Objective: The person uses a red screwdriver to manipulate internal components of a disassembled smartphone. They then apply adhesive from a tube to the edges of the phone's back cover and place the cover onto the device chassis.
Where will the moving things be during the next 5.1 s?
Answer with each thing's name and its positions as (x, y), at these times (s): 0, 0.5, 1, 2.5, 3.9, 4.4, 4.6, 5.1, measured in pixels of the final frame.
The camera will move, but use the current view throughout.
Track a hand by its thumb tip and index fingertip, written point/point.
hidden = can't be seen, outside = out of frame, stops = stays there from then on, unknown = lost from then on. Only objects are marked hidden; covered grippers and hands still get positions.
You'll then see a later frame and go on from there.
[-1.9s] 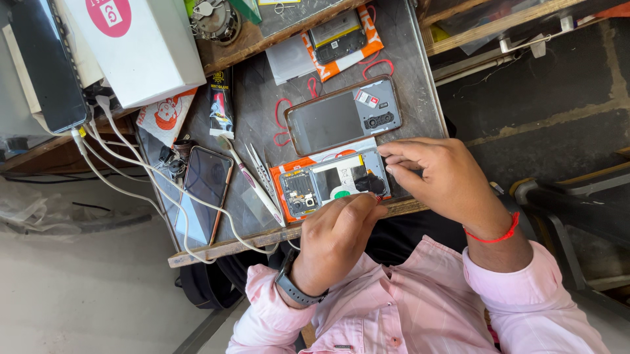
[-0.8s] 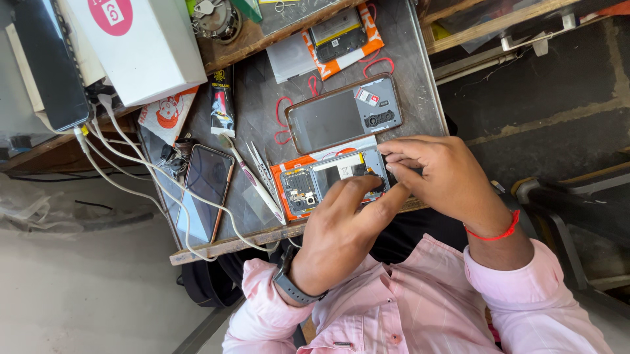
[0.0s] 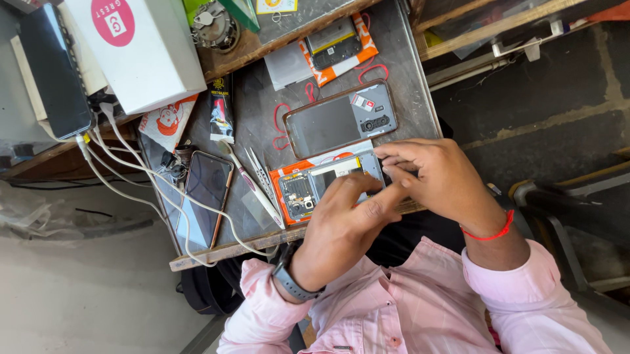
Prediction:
disassembled smartphone with printed screen film: (330, 182) (327, 181) (327, 173) (329, 164) stops
SIM tray with red and white card: (362, 102) (362, 102) (362, 102) (362, 102) (339, 99) (332, 98) stops
red screwdriver: hidden hidden hidden hidden (273, 95) (253, 110) stops
bunch of white charging cables: (150, 173) (150, 173) (150, 173) (150, 173) (150, 173) (154, 193) (160, 199) (154, 210)
left hand: (389, 215)/(399, 187) (381, 212)/(398, 187) (376, 215)/(389, 187) (240, 131)/(213, 79) (232, 126)/(214, 110) (224, 228)/(199, 216) (213, 247)/(190, 244) (212, 253)/(185, 255)
right hand: (389, 168)/(380, 149) (385, 166)/(378, 148) (379, 165)/(371, 140) (383, 151)/(372, 130) (349, 99)/(348, 87) (342, 97)/(339, 90) (343, 99)/(341, 93) (345, 96)/(344, 91)

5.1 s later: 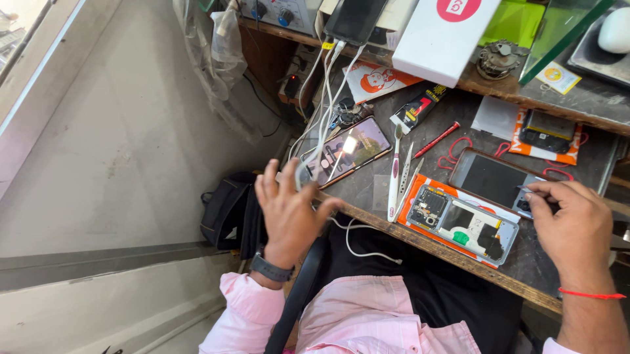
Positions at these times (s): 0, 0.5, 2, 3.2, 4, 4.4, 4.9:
disassembled smartphone with printed screen film: (462, 225) (462, 225) (462, 225) (462, 225) (462, 225) (462, 225) (454, 213)
SIM tray with red and white card: (526, 190) (525, 190) (481, 236) (475, 233) (469, 232) (471, 228) (423, 197)
bunch of white charging cables: (317, 133) (310, 129) (315, 119) stops
left hand: (341, 203)/(315, 184) (349, 192)/(325, 163) (476, 240)/(487, 224) (468, 230)/(470, 220) (467, 231)/(467, 221) (462, 224)/(463, 219) (413, 194)/(413, 191)
right hand: (531, 196)/(534, 193) (532, 199)/(533, 193) (481, 250)/(479, 230) (473, 238)/(473, 229) (478, 244)/(472, 239) (486, 234)/(489, 220) (451, 240)/(456, 203)

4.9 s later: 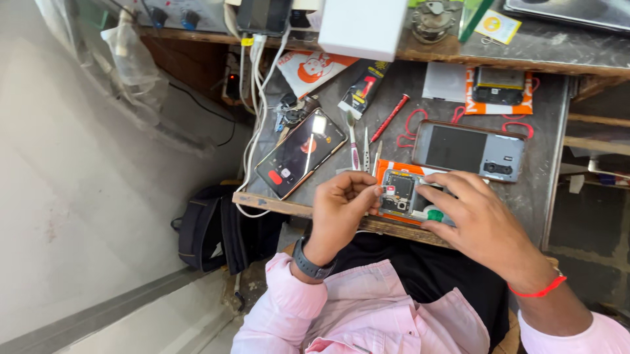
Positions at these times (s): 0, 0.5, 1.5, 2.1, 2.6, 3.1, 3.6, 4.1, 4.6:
disassembled smartphone with printed screen film: (423, 197) (408, 205) (410, 217) stops
SIM tray with red and white card: (388, 190) (390, 195) (297, 230) (300, 228) (303, 227) (323, 221) (323, 222) (310, 225) (308, 225)
left hand: (378, 188)/(378, 184) (380, 192)/(381, 185) (287, 231)/(285, 225) (289, 230)/(288, 224) (293, 228)/(291, 222) (314, 221)/(312, 214) (315, 222)/(314, 215) (300, 226)/(300, 219) (298, 226)/(298, 221)
right hand: (425, 228)/(421, 189) (417, 222)/(413, 187) (316, 199)/(302, 175) (322, 201)/(308, 170) (352, 211)/(339, 172) (434, 229)/(426, 187) (419, 230)/(412, 191) (318, 219)/(308, 175) (328, 208)/(319, 161)

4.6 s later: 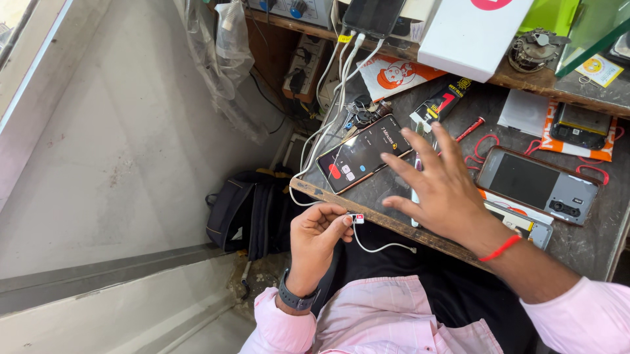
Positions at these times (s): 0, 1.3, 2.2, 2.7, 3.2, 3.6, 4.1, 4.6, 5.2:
disassembled smartphone with printed screen film: (508, 222) (508, 222) (508, 222) (508, 222) (508, 222) (508, 222) (508, 222) (494, 218) (510, 217)
SIM tray with red and white card: (356, 218) (373, 218) (359, 218) (359, 220) (357, 220) (354, 220) (355, 218) (378, 217) (398, 221)
left hand: (346, 217)/(346, 212) (365, 216)/(365, 210) (348, 216)/(348, 210) (349, 217)/(349, 211) (346, 218)/(347, 212) (344, 219)/(345, 213) (344, 216)/(344, 211) (368, 215)/(367, 207) (387, 219)/(387, 210)
right hand: (384, 205)/(385, 158) (448, 240)/(449, 199) (367, 210)/(365, 164) (364, 211)/(360, 167) (362, 209)/(355, 173) (343, 207)/(334, 169) (360, 207)/(356, 164) (474, 237)/(477, 203) (488, 250)/(479, 204)

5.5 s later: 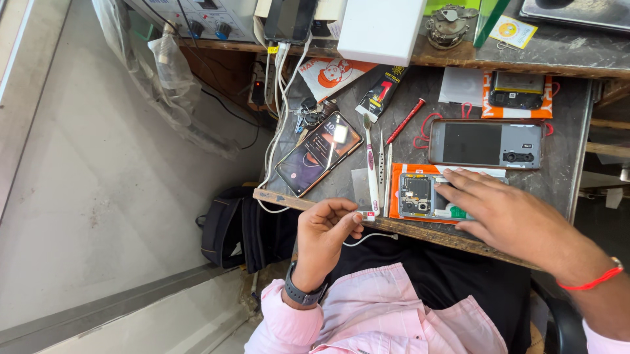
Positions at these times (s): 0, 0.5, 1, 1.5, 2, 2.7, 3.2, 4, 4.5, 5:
disassembled smartphone with printed screen film: (445, 197) (444, 182) (478, 205) (479, 216) (476, 222) (471, 223) (477, 215) (474, 211) (473, 203) (471, 202)
SIM tray with red and white card: (366, 215) (366, 212) (398, 193) (422, 196) (428, 207) (427, 203) hidden hidden hidden hidden
left hand: (357, 215)/(356, 206) (356, 211)/(356, 204) (382, 190)/(382, 180) (409, 190)/(413, 182) (413, 200)/(418, 191) (423, 207)/(421, 196) (425, 215)/(424, 193) (417, 208)/(415, 201) (283, 181)/(276, 160) (296, 187)/(282, 164)
right hand: (459, 226)/(440, 184) (462, 202)/(447, 175) (491, 217)/(471, 197) (501, 226)/(471, 210) (502, 232)/(471, 216) (493, 231)/(465, 218) (496, 225)/(466, 208) (493, 216)/(467, 200) (492, 208)/(470, 185) (493, 206)/(470, 183)

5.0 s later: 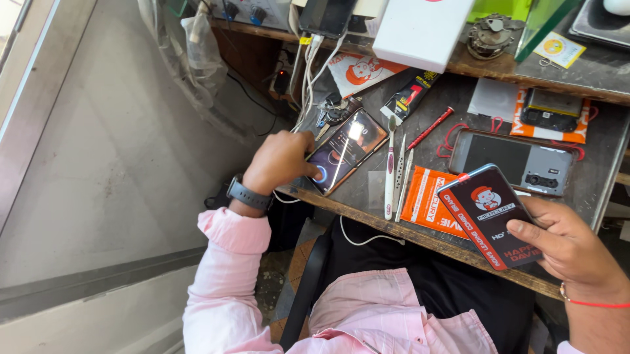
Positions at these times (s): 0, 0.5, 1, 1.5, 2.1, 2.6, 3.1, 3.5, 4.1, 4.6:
disassembled smartphone with printed screen film: (492, 216) (497, 216) (496, 214) (500, 210) (503, 205) (505, 205) (485, 206) (488, 216) (486, 219) (483, 216)
black smartphone in copper-edged case: (345, 150) (356, 153) (365, 147) stops
left hand: (318, 177)/(307, 153) (329, 183)/(322, 150) (366, 182)/(362, 151) (348, 162)/(353, 153) (342, 178)/(349, 173) (325, 163)/(332, 157) (417, 190)/(415, 160) (480, 203)/(486, 171) (469, 201)/(481, 178) (462, 191)/(475, 170)
right hand: (513, 224)/(492, 199) (515, 224)/(494, 200) (518, 222)/(495, 200) (520, 220)/(498, 198) (525, 214)/(504, 196) (525, 214)/(505, 193) (508, 225)/(487, 198) (504, 237)/(478, 212) (498, 237)/(477, 214) (502, 239)/(473, 215)

